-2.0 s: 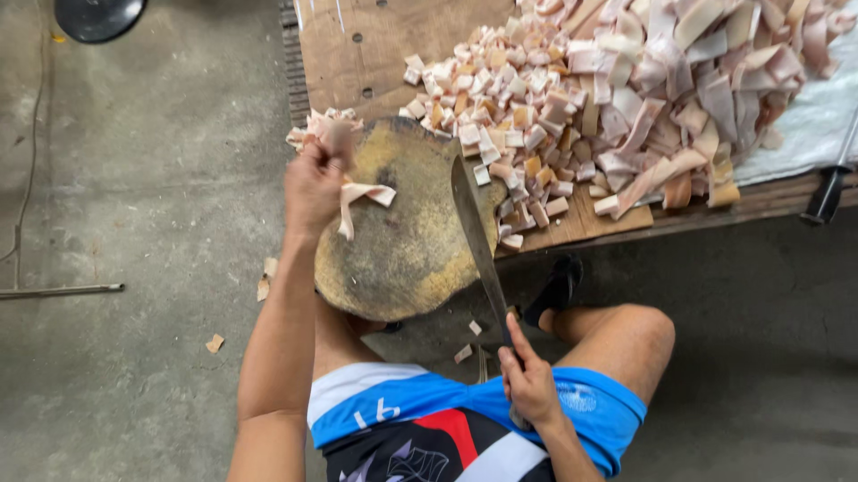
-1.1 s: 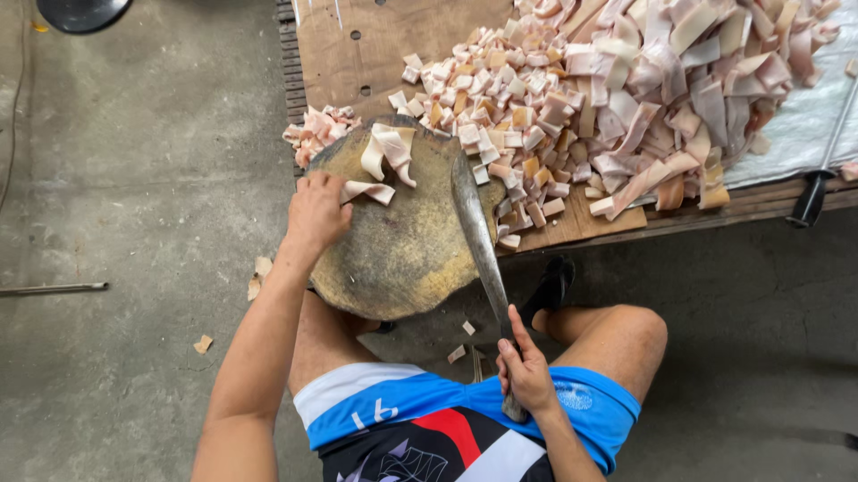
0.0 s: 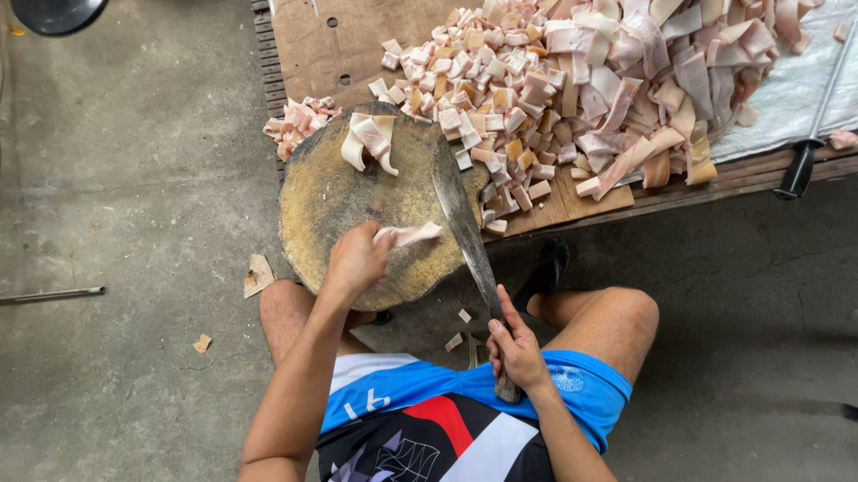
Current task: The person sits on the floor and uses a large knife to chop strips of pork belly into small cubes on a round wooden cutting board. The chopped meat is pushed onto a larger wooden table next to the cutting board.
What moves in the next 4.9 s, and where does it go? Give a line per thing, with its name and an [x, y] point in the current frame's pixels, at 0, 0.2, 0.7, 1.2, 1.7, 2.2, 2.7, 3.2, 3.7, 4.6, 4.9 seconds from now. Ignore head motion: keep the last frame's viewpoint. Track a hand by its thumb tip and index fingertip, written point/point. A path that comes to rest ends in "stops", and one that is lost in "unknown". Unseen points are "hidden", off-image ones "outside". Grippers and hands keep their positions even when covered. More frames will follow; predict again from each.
large knife: [472, 252] [467, 254] [446, 232] [447, 243] [429, 262] [414, 270] [402, 258] [399, 227] [477, 221] [480, 263] [473, 263]
pink-streaked pork strip: [408, 236] [404, 244] [400, 250] [396, 252] [395, 262] [391, 267] [391, 267] [382, 267] [428, 224] hidden hidden
folded white pork strip: [370, 139] [370, 139] [370, 139] [370, 139] [370, 139] [370, 139] [370, 139] [370, 139] [370, 139] [394, 135] [381, 150]
left hand: [390, 239]/[388, 245] [390, 246]/[391, 248] [371, 268]/[373, 266] [367, 271]/[368, 268] [370, 276]/[374, 268] [373, 274]/[371, 269] [375, 275]/[374, 270] [347, 277]/[348, 265] [440, 245]/[410, 213] [407, 138]/[364, 111] [359, 151]/[344, 128]
right hand: [492, 327]/[500, 289] [489, 333]/[494, 294] [484, 334]/[487, 293] [483, 338]/[482, 296] [460, 330]/[455, 290] [454, 351]/[447, 314] [451, 360]/[448, 327] [463, 365]/[461, 338] [505, 340]/[513, 297] [501, 345]/[508, 306] [495, 332]/[500, 294]

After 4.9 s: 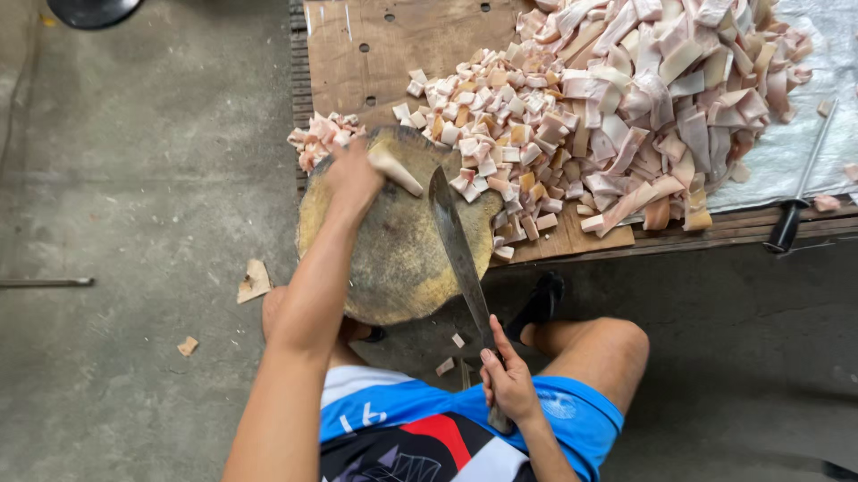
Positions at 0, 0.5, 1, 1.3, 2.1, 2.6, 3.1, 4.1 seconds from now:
large knife: [469, 284] [466, 278] [425, 265] [429, 257] [420, 242] [395, 271] [468, 255] [471, 222]
folded white pork strip: [394, 167] [399, 194] [369, 230] [345, 242] [326, 241] [331, 261] [316, 216] [316, 216]
thin curled pork strip: hidden hidden [401, 201] [401, 201] [401, 201] [401, 201] [401, 201] [411, 221]
left hand: [370, 166]/[360, 143] [382, 194]/[385, 193] [357, 232]/[352, 223] [347, 249]/[344, 251] [345, 252]/[347, 254] [348, 251]/[351, 256] [369, 216]/[361, 221] [386, 235]/[378, 229]
right hand: [485, 352]/[493, 316] [487, 351]/[494, 314] [455, 348]/[459, 307] [456, 338]/[460, 299] [448, 338]/[451, 298] [422, 349]/[422, 308] [478, 340]/[491, 301] [486, 348]/[501, 318]

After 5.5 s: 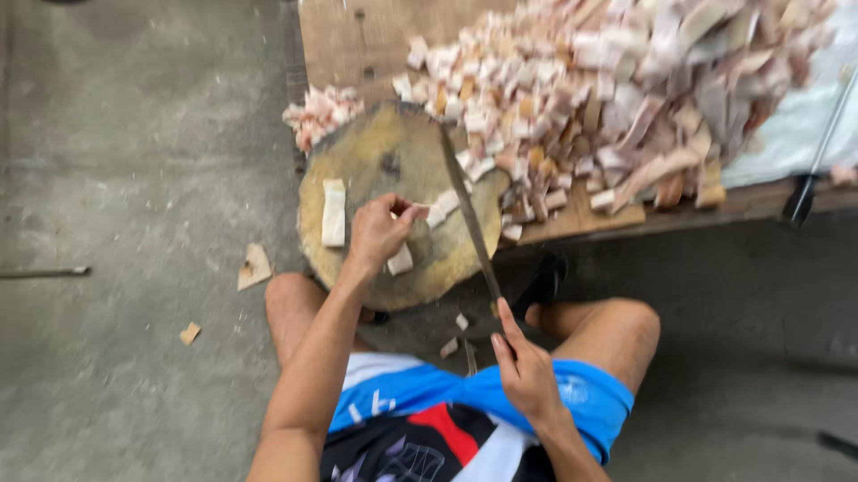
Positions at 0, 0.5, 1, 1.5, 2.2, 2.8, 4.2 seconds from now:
large knife: [477, 241] [462, 267] [469, 226] [460, 238] [459, 227] [454, 205] [469, 250]
folded white pork strip: [334, 213] [334, 213] [334, 213] [334, 213] [334, 213] [334, 213] [416, 241]
thin curled pork strip: [437, 209] [462, 217] hidden hidden hidden hidden hidden
short white pork strip: [399, 257] [400, 235] [420, 242] [407, 242] [413, 256] [413, 247] hidden
left hand: [421, 212]/[415, 214] [405, 257]/[391, 245] [396, 245]/[393, 237] [390, 251]/[392, 243] [399, 253]/[401, 243] [393, 251]/[392, 238] [401, 243]/[406, 228]
right hand: [499, 333]/[506, 294] [492, 344]/[494, 307] [506, 347]/[514, 302] [483, 328]/[486, 289] [486, 337]/[492, 296] [489, 340]/[497, 301] [490, 345]/[493, 304]

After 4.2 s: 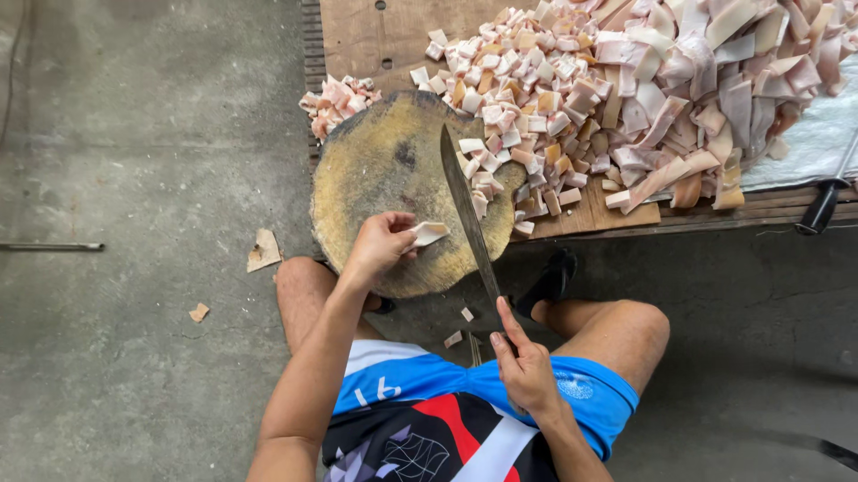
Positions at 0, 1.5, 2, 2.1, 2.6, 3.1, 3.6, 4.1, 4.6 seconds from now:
large knife: [477, 245] [447, 196] [440, 222] [431, 204] [442, 237] [563, 205] [710, 235] [743, 246] [746, 243]
folded white pork strip: [426, 233] [394, 233] [385, 243] [398, 238] [398, 238] hidden hidden hidden hidden
long tan pork strip: [664, 177] [664, 177] [664, 177] [664, 177] [664, 177] [664, 177] [664, 177] [680, 174] [678, 138]
left hand: [409, 235]/[415, 220] [389, 242]/[387, 241] [383, 235]/[384, 235] [374, 243]/[375, 240] [416, 253]/[388, 226] [533, 193]/[489, 131] [570, 138]/[583, 115] [666, 195]/[640, 162] [660, 157]/[648, 152]
right hand: [495, 341]/[500, 300] [485, 343]/[492, 304] [469, 324]/[473, 282] [474, 341]/[482, 301] [475, 326]/[479, 287] [564, 318]/[583, 289] [650, 306]/[687, 290] [667, 310]/[705, 300] [673, 308]/[711, 297]

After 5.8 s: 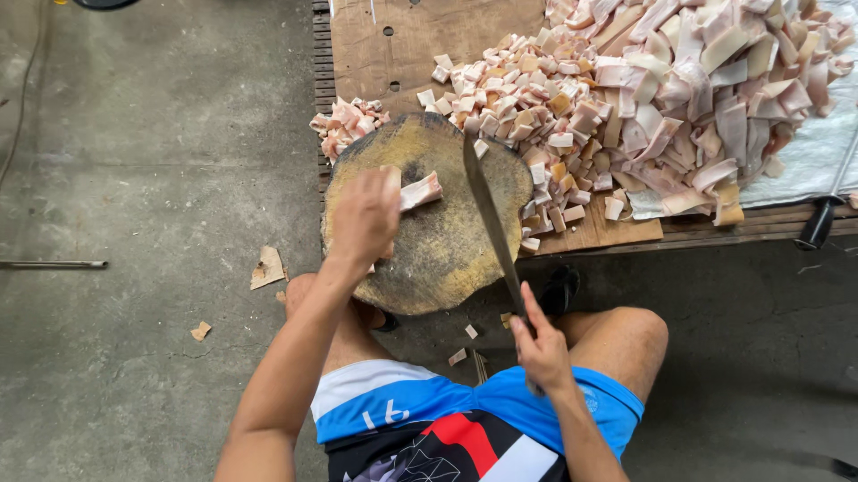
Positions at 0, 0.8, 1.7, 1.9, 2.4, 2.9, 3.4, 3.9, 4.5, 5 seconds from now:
large knife: [500, 248] [510, 267] [501, 198] [490, 216] [512, 190] [502, 199] [485, 228] [470, 252] [462, 254] [471, 194]
long pale pink pork strip: hidden [387, 157] [446, 249] [440, 251] [442, 254] [435, 252] [432, 251] [442, 256] [443, 250] [441, 243]
left hand: [399, 197]/[387, 169] [395, 173]/[392, 135] [423, 280]/[402, 261] [417, 283]/[396, 265] [422, 285]/[404, 265] [422, 277]/[407, 259] [412, 264]/[407, 254] [424, 265]/[419, 254] [426, 257]/[417, 240] [427, 248]/[419, 233]
right hand: [514, 323]/[525, 285] [515, 340]/[529, 304] [524, 345]/[540, 309] [511, 334]/[522, 304] [530, 340]/[546, 304] [517, 313]/[528, 269] [500, 322]/[507, 284] [486, 319]/[494, 279] [486, 334]/[490, 294] [499, 346]/[513, 314]

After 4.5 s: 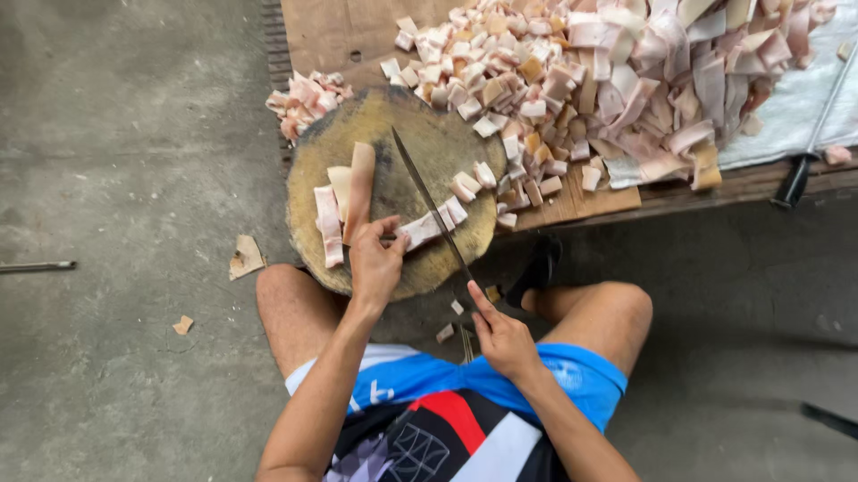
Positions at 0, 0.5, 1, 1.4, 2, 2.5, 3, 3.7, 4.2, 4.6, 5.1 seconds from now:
large knife: [444, 230] [447, 167] [462, 162] [432, 224] [565, 187] [524, 199] [481, 228] [464, 207] [466, 207] [487, 147] [476, 162]
long pale pink pork strip: [424, 228] [421, 221] [418, 213] [418, 213] [474, 188] hidden hidden hidden hidden hidden hidden
long tan pork strip: [359, 191] [359, 191] [359, 191] [359, 191] [359, 191] [394, 173] [426, 155] [416, 200] [421, 203] [417, 208] [411, 217]
left hand: [406, 236]/[396, 219] [407, 227]/[397, 211] [402, 220]/[393, 203] [385, 224]/[372, 206] [494, 209]/[451, 156] [412, 132]/[374, 118] [400, 185]/[414, 183] [383, 217]/[372, 206] [383, 220]/[379, 210] [383, 227]/[381, 215] [387, 228]/[384, 218]
right hand: [474, 311]/[476, 270] [487, 324]/[499, 291] [499, 307]/[509, 260] [461, 294]/[459, 252] [544, 302]/[570, 266] [529, 292]/[544, 255] [496, 292]/[507, 251] [488, 294]/[492, 255] [492, 291]/[498, 251] [518, 315]/[535, 282] [514, 330]/[525, 289]

